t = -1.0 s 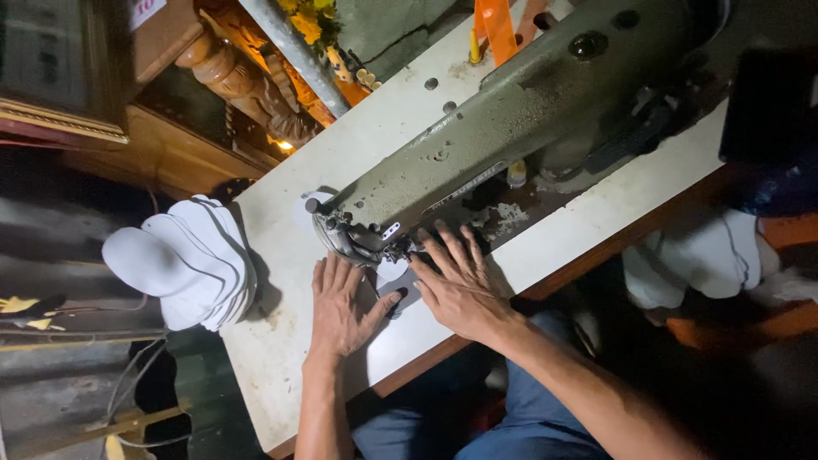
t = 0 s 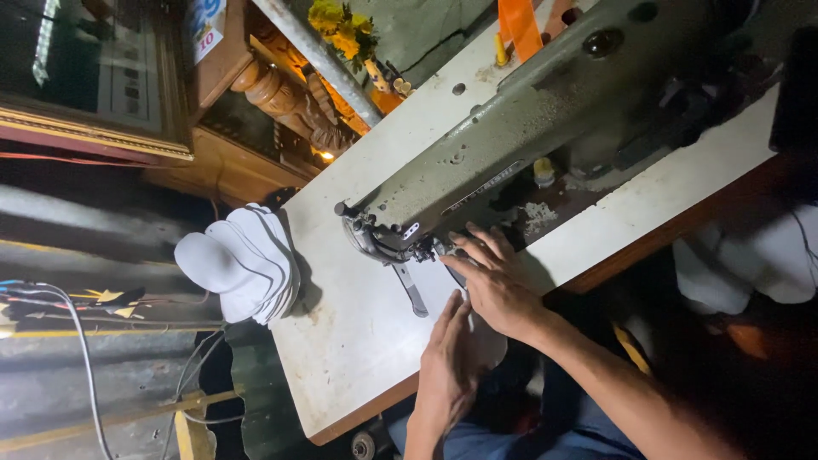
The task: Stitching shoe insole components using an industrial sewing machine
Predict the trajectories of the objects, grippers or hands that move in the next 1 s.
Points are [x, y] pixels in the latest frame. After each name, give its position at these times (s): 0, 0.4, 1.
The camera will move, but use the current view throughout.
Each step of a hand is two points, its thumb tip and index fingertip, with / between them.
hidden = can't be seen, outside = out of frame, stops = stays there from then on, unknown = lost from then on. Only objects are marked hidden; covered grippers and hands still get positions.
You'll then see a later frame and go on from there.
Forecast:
left hand: [457, 360]/[468, 299] [463, 334]/[439, 299] [484, 339]/[428, 288]

